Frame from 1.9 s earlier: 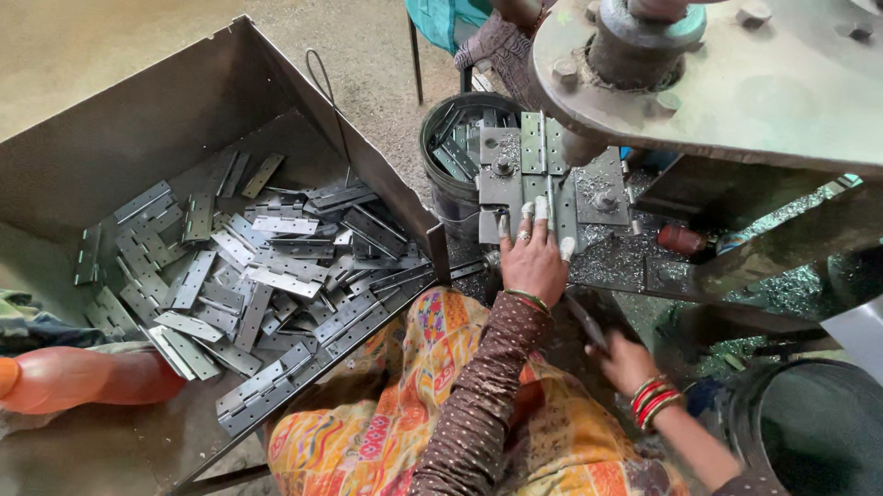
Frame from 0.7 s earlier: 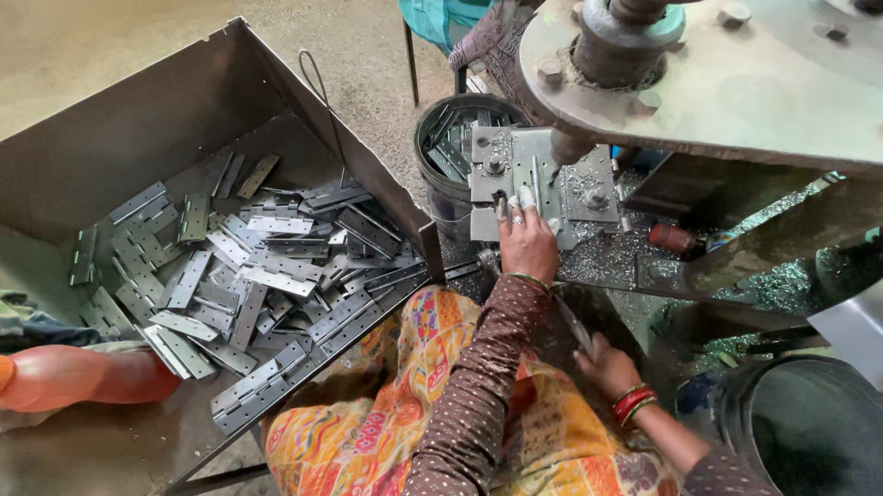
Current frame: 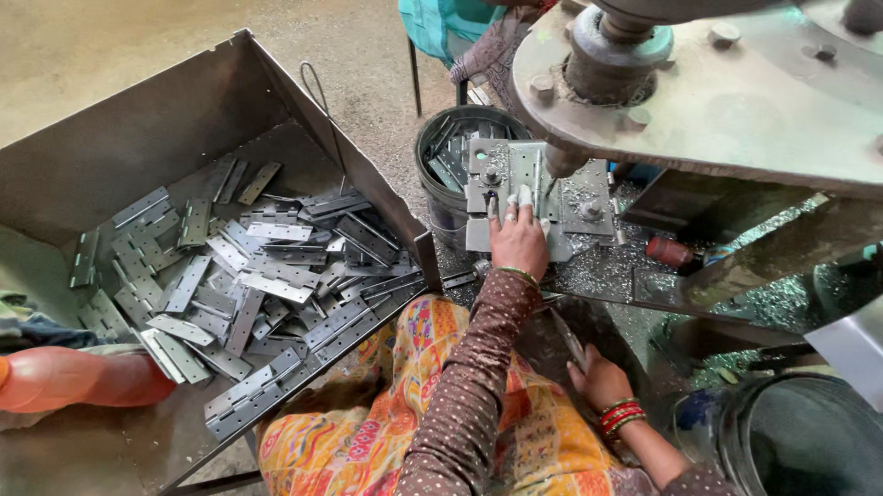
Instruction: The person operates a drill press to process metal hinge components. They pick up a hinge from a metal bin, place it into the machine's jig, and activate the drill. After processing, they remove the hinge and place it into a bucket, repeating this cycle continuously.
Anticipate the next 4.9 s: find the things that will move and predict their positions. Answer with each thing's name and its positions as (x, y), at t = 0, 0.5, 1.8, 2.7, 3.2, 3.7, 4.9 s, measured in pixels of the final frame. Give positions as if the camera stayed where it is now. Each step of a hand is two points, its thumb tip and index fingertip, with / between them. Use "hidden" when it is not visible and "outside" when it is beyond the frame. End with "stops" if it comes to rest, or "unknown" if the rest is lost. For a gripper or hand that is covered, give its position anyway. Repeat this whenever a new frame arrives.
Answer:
drill press feed lever: (570, 340) (572, 344) (580, 325) (566, 344) (581, 327) (583, 319) (598, 321)
steel hinge: (535, 174) (536, 169) (503, 226) (527, 220) (534, 199) (533, 184) (532, 170)
left hand: (535, 229)/(530, 220) (528, 215)/(527, 214) (521, 241)/(515, 217) (531, 246)/(514, 228) (533, 240)/(527, 219) (533, 234)/(531, 227) (446, 295)/(436, 285)
right hand: (570, 361)/(588, 356) (570, 366)/(589, 357) (597, 329)/(610, 313) (562, 361)/(582, 340) (580, 352)/(603, 345) (579, 351)/(605, 341) (587, 340)/(608, 339)

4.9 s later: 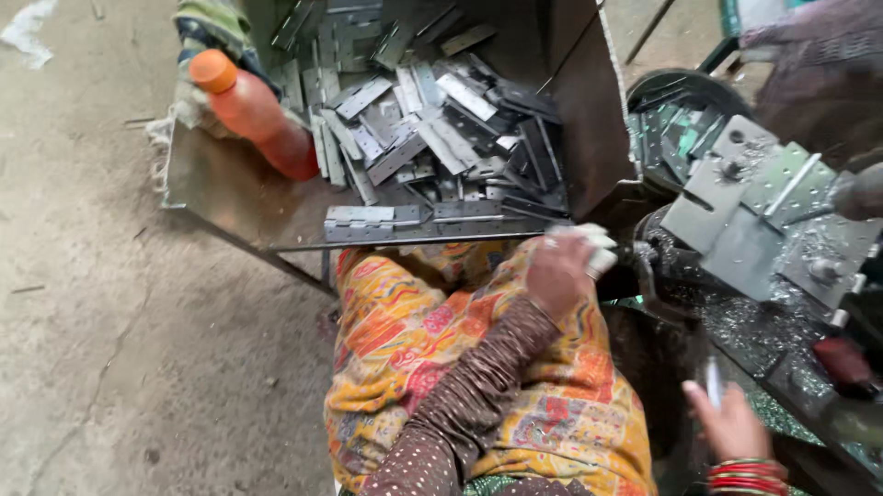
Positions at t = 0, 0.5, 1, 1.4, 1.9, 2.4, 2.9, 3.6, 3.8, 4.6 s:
drill press feed lever: (711, 375) (715, 372) (708, 376) (699, 374) (701, 371) (690, 373) (668, 374) (686, 373) (682, 369) (671, 373)
steel hinge: (791, 187) (791, 187) (791, 187) (791, 187) (809, 173) (806, 172) (809, 174) hidden hidden hidden
steel hinge: hidden hidden (561, 211) (739, 237) (769, 239) (766, 239) (766, 240) (775, 230) (789, 204) (800, 187)
left hand: (607, 259)/(602, 244) (456, 162)/(454, 157) (556, 189)/(541, 147) (743, 273)/(737, 202) (756, 285)/(741, 253) (736, 277)/(736, 250) (729, 290)/(724, 266) (738, 275)/(735, 254) (744, 257)/(741, 244) (745, 243)/(738, 237)
right hand: (688, 383)/(706, 396) (694, 389)/(717, 381) (685, 386)/(708, 398) (681, 386)/(709, 391) (680, 388)/(708, 392) (673, 387)/(702, 398) (650, 395)/(677, 397) (671, 394)/(699, 402) (667, 389)/(688, 406) (650, 388)/(679, 386)

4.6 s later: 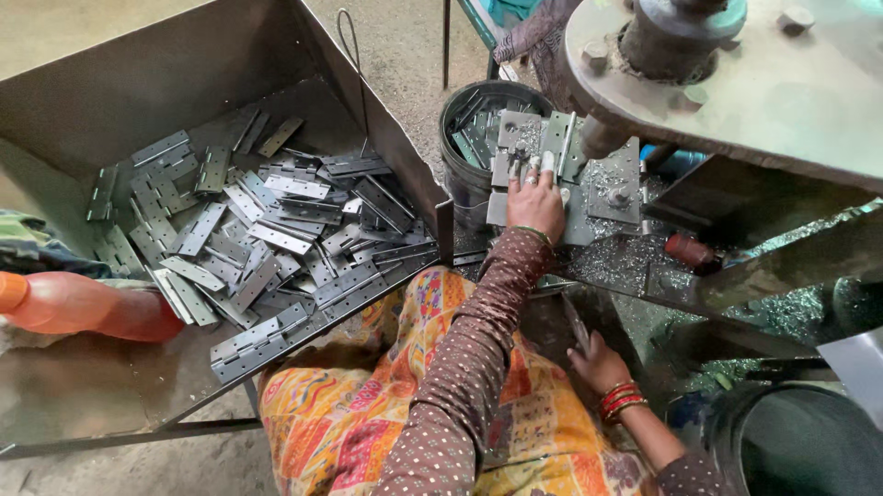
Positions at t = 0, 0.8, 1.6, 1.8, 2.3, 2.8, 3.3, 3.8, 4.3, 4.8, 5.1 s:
drill press feed lever: (577, 328) (599, 321) (592, 319) (595, 318) (574, 335) (576, 333) (581, 326) (586, 319) (595, 311) (603, 326) (607, 313)
steel hinge: (564, 146) (587, 255) (530, 215) (561, 223) (561, 207) (555, 186) (563, 166) (562, 169) (564, 146) stops
left hand: (554, 204)/(550, 201) (579, 259)/(567, 238) (549, 249)/(510, 212) (568, 256)/(550, 228) (560, 239)/(548, 221) (552, 224)/(544, 207) (554, 216)/(550, 207) (558, 224)/(554, 221) (555, 207)/(551, 209) (500, 260)/(490, 243) (318, 262)/(301, 247)
right hand: (567, 350)/(589, 335) (588, 339)/(607, 342) (583, 339)/(608, 337) (584, 338)/(608, 335) (571, 353)/(586, 349) (569, 351)/(589, 349) (579, 346)/(601, 336) (579, 345)/(605, 346) (585, 340)/(613, 335) (593, 344)/(618, 344) (597, 333)/(620, 330)

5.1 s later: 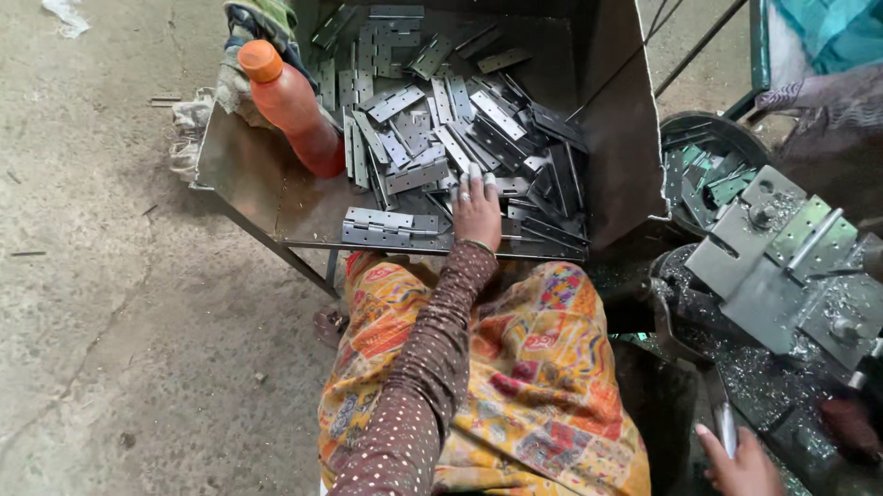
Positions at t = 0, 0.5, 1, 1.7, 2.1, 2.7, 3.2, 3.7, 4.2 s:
drill press feed lever: (722, 415) (725, 416) (708, 411) (714, 414) (712, 404) (698, 403) (711, 400) (697, 407) (682, 409)
steel hinge: (813, 241) (813, 241) (813, 241) (813, 241) (813, 241) (836, 221) (843, 215) hidden hidden
steel hinge: (458, 149) (471, 141) (644, 227) (757, 277) (776, 309) (797, 287) (800, 272) (798, 275) (814, 260)
left hand: (492, 194)/(487, 172) (481, 166)/(484, 150) (615, 224)/(637, 210) (753, 330)/(744, 273) (761, 364)/(746, 320) (754, 332)/(757, 310) (761, 310)/(760, 293) (758, 310)/(758, 290) (761, 298)/(759, 284)
right hand: (699, 426)/(720, 438) (694, 424)/(713, 431) (686, 420)/(708, 434) (688, 419)/(718, 436) (690, 415)/(717, 427) (676, 420)/(695, 430) (685, 422)/(715, 438) (681, 422)/(707, 435) (663, 424)/(692, 436)

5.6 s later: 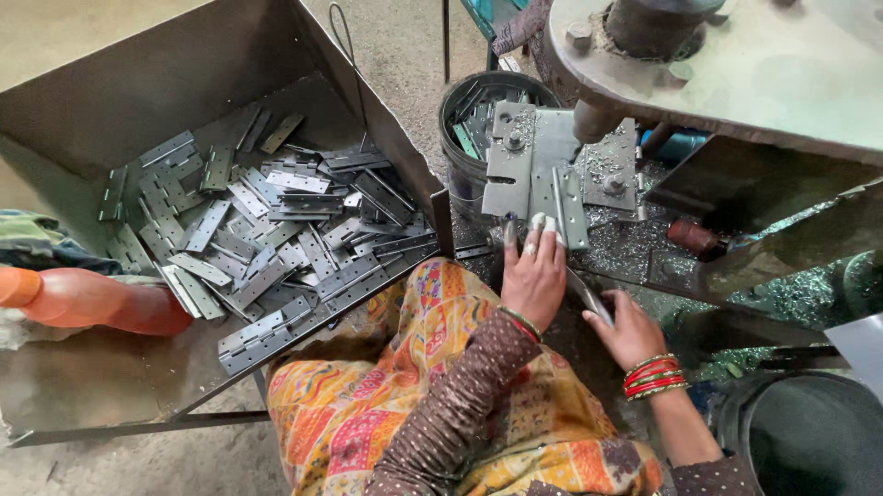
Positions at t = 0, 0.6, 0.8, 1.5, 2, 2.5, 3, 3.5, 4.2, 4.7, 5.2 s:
drill press feed lever: (590, 300) (587, 293) (589, 300) (581, 308) (589, 294) (589, 306) (583, 310) (577, 310) (602, 305) (616, 286) (627, 287)
steel hinge: (559, 207) (517, 191) (517, 190) (557, 185) (555, 182) (555, 180) (553, 173) (554, 146) (556, 134) stops
steel hinge: (258, 284) (258, 284) (258, 284) (258, 284) (258, 284) (258, 284) (258, 284) (258, 284) (258, 284) (243, 284) (232, 276)
left hand: (558, 254)/(554, 237) (568, 208)/(565, 195) (540, 199)/(530, 177) (554, 218)/(544, 193) (551, 214)/(541, 191) (552, 213)/(542, 196) (550, 224)/(543, 207) (547, 211)/(541, 200) (490, 249)/(479, 232) (263, 287)/(253, 273) (253, 283)/(251, 274)
right hand: (586, 309)/(608, 292) (584, 315)/(603, 296) (585, 314)/(602, 296) (580, 330)/(601, 316) (581, 322)/(608, 318) (583, 330)/(610, 324) (579, 335)/(602, 311) (570, 337)/(590, 327) (590, 328)/(612, 319) (597, 311)/(618, 293) (602, 312)/(621, 296)

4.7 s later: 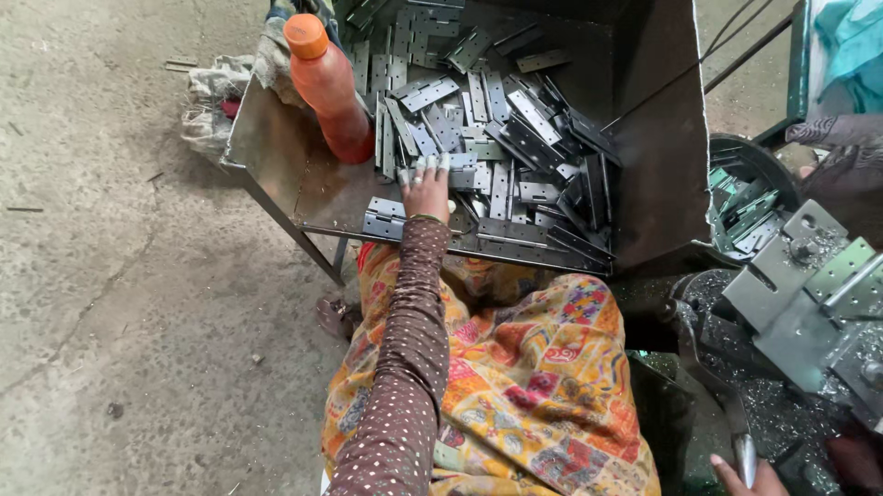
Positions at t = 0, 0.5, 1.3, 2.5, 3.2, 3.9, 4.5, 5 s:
drill press feed lever: (741, 444) (749, 452) (713, 429) (716, 431) (698, 430) (670, 428) (737, 435) (730, 433)
steel hinge: (850, 280) (850, 280) (850, 280) (875, 264) hidden hidden hidden hidden
steel hinge: (441, 175) (443, 162) (838, 306) (861, 333) (879, 312) outside (873, 407) (827, 317)
left hand: (441, 186)/(442, 167) (439, 177)/(443, 167) (771, 300)/(766, 274) (781, 352)/(779, 333) (801, 328)/(798, 315) (793, 312)/(785, 308) (773, 413)/(791, 392) (799, 361)/(804, 342)
right hand: (704, 448)/(732, 448) (705, 452)/(730, 452) (690, 441)/(712, 457) (693, 451)/(717, 466) (679, 442)/(702, 455) (657, 438)/(673, 451) (741, 455)/(787, 458) (742, 453)/(790, 458)

